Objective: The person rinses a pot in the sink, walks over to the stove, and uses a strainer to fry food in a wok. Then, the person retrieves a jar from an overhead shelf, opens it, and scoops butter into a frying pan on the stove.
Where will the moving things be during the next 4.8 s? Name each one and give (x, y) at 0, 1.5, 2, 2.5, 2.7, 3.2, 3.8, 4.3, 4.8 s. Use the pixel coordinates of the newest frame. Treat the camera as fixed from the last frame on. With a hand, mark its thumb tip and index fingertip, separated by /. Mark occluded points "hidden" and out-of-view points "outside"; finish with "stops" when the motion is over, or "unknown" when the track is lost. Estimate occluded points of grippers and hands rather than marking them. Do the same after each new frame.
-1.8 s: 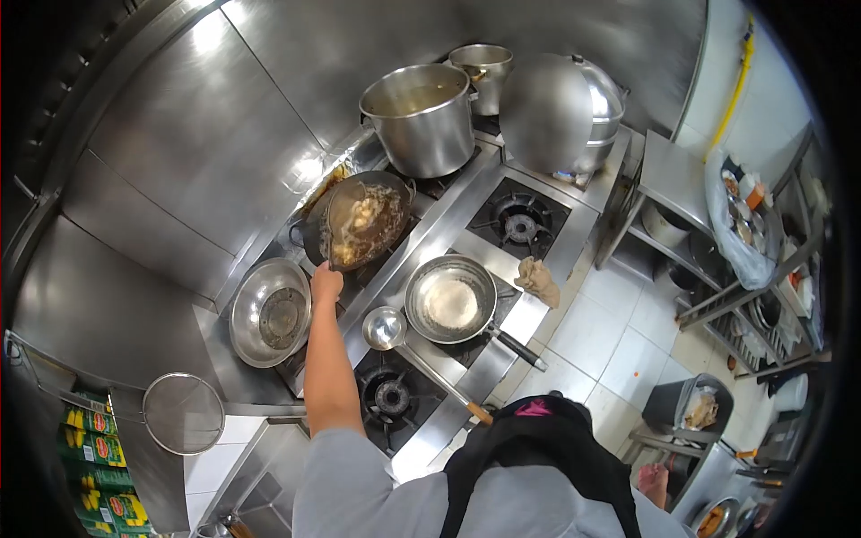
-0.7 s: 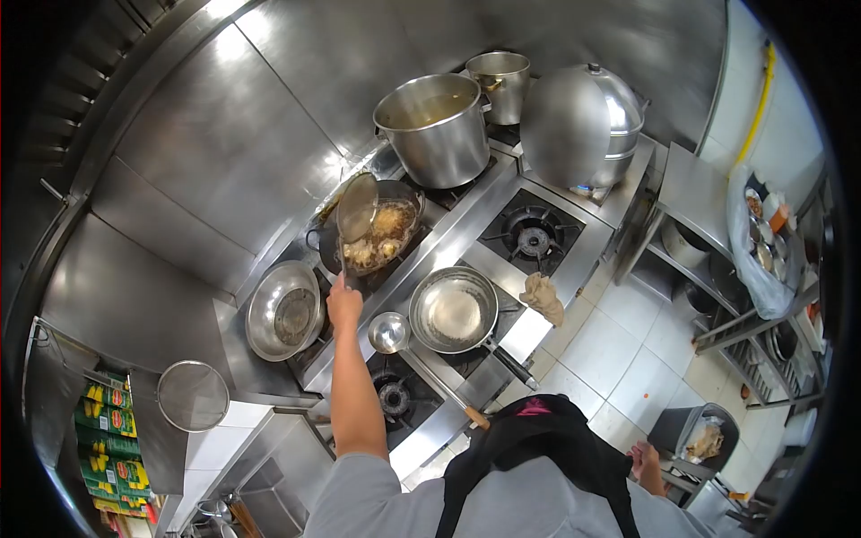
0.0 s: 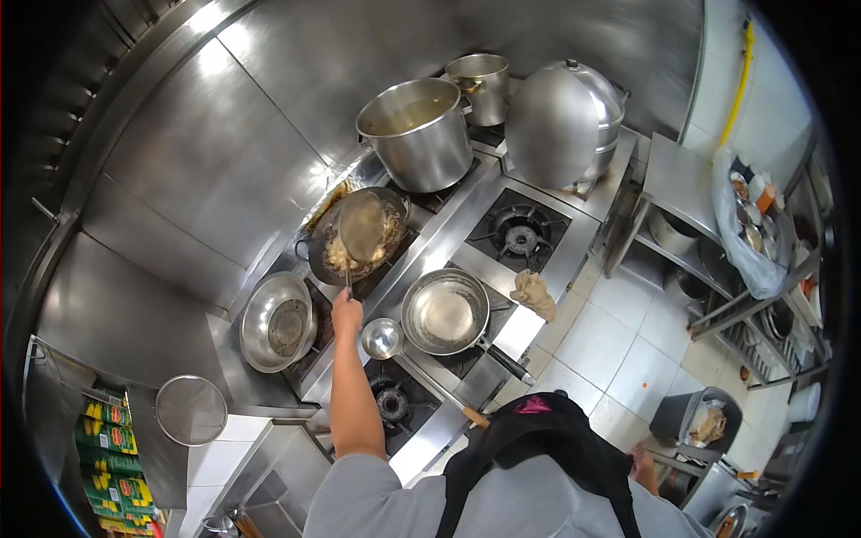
long-handled mesh strainer: (361, 229) (353, 230) (333, 234) (339, 246) (332, 236) (334, 229) (353, 243) (333, 230) (358, 239)
left hand: (348, 297)/(344, 284) (334, 277)/(330, 271) (316, 300)/(313, 284) (330, 307)/(325, 296) (324, 299)/(320, 284) (325, 305)/(320, 288) (344, 313)/(340, 297) (326, 305)/(325, 302) (351, 313)/(346, 309)

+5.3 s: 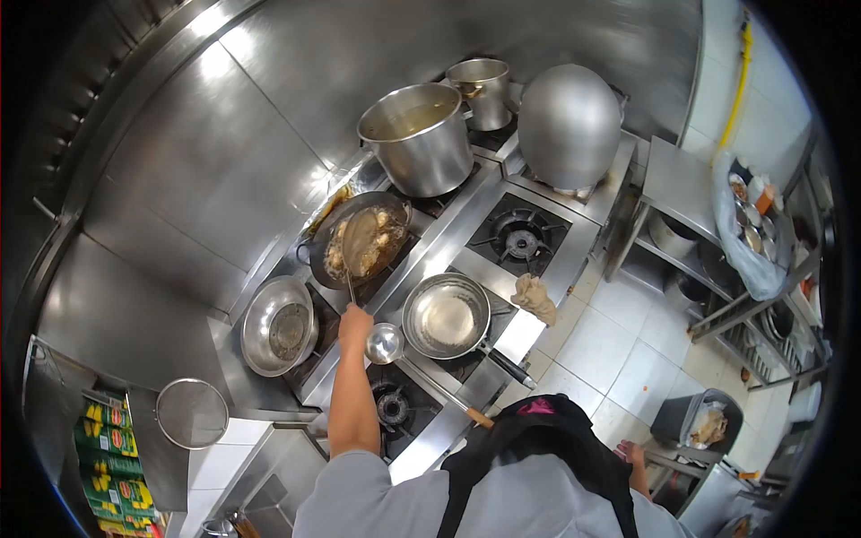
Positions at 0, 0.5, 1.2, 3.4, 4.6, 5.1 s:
long-handled mesh strainer: (359, 245) (342, 231) (354, 235) hidden (338, 225) (343, 216)
left hand: (365, 310)/(359, 307) (343, 294)/(344, 294) (327, 276)/(324, 275) (363, 282)/(366, 284) (337, 287)/(334, 285) (341, 279)/(337, 275)
right hand: (626, 438)/(622, 437) (622, 449)/(619, 446) (622, 443)/(619, 442) (617, 477)/(612, 476) (620, 431)/(617, 432) (623, 434)/(620, 435)

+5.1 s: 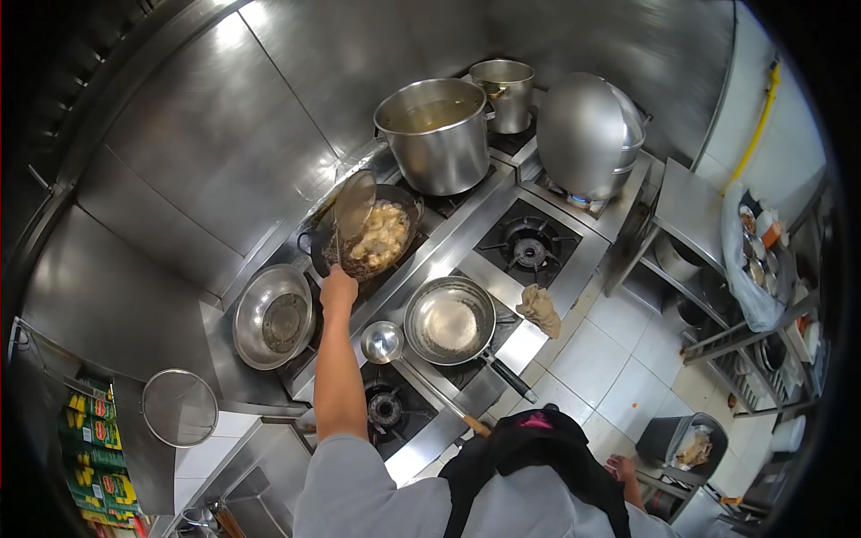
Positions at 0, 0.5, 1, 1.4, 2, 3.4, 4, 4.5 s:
long-handled mesh strainer: (354, 208) (377, 223) (338, 215) (355, 227) (363, 221) (356, 232) (346, 241) (316, 228)
left hand: (347, 275)/(342, 270) (350, 280)/(346, 275) (330, 272)/(322, 269) (344, 280)/(338, 277) (343, 287)/(340, 284) (345, 303)/(342, 296) (348, 312)/(346, 303) (331, 279)/(330, 279)

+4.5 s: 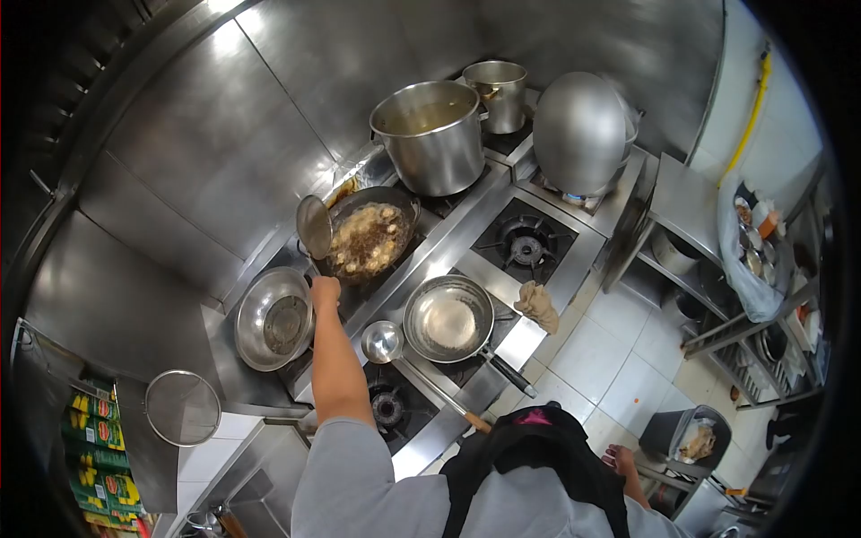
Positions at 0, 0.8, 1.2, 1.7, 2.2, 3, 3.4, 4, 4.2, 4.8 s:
long-handled mesh strainer: (315, 230) (361, 226) (351, 234) (359, 240) (341, 243) (366, 224) (356, 231) stops
left hand: (330, 279)/(329, 280) (346, 287)/(352, 286) (322, 301)/(320, 296) (343, 307)/(338, 300) (345, 303)/(349, 302) (352, 287)/(347, 281) (345, 298)/(344, 302) (338, 301)/(337, 291) (345, 297)/(345, 291) (363, 273)/(368, 269)

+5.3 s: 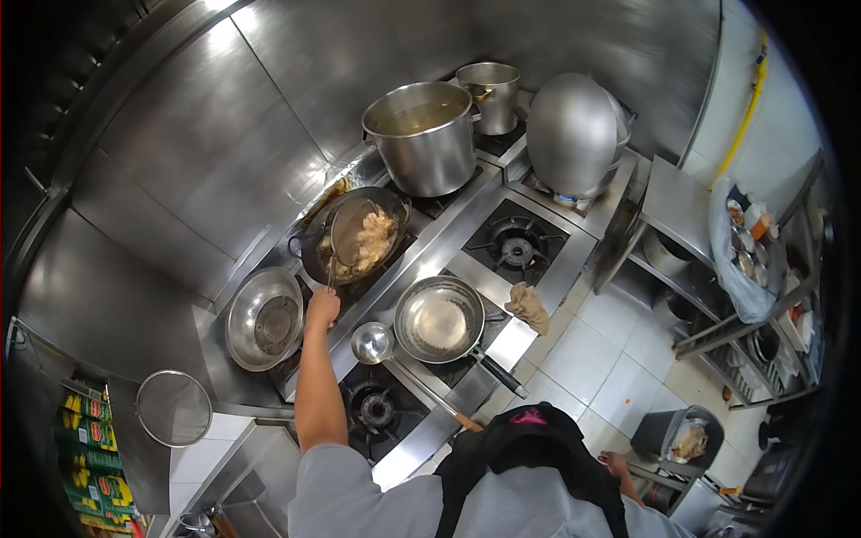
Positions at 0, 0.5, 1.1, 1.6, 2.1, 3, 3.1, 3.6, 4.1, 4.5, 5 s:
long-handled mesh strainer: (354, 234) (350, 228) (343, 235) (329, 211) (315, 228) (270, 320) stops
left hand: (331, 288)/(334, 286) (339, 303)/(336, 295) (336, 299)/(335, 293) (321, 297)/(320, 287) (334, 299)/(339, 292) (240, 422)/(267, 409) (255, 482)/(271, 460) outside unknown
right hand: (603, 449)/(599, 450) (606, 439)/(601, 440) (596, 454)/(593, 455) (602, 439)/(598, 440) (600, 447)/(596, 449) (579, 438)/(577, 440) (573, 419)/(571, 422) (544, 465)/(541, 465) (477, 525)/(477, 520) (478, 529)/(479, 525) (420, 533)/(420, 529)

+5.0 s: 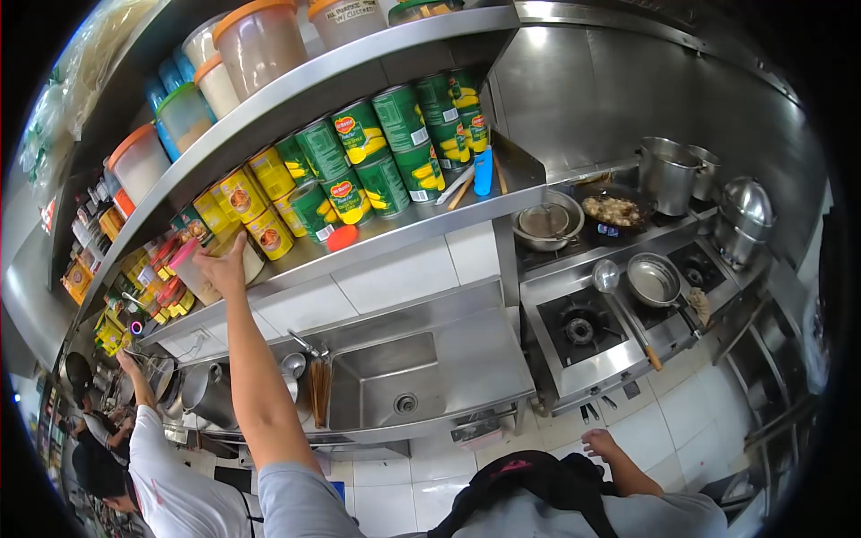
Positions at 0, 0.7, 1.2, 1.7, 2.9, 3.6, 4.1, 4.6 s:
clear plastic butter jar: (238, 258) (263, 273) (553, 406) (644, 356) (688, 370) (686, 368) (694, 360) (691, 354)
gold jar lid: (226, 241) (226, 275) (522, 407) (605, 334) (652, 347) stops
small butter-coated spoon: hidden hidden hidden hidden (715, 343) (732, 333) (718, 335) (708, 328)
left hand: (243, 232)/(208, 245) (236, 293)/(218, 296) (551, 434)/(557, 381) (663, 337)/(653, 293) (709, 336)/(709, 335) (726, 322)/(726, 321) (714, 327)/(712, 325) (704, 313)/(700, 314)
right hand: (584, 437)/(582, 436) (524, 382)/(511, 380) (575, 375)/(547, 383) (687, 350)/(665, 333) (722, 359)/(703, 347) (722, 362)/(702, 350) (729, 352)/(710, 342) (725, 344)/(706, 334)

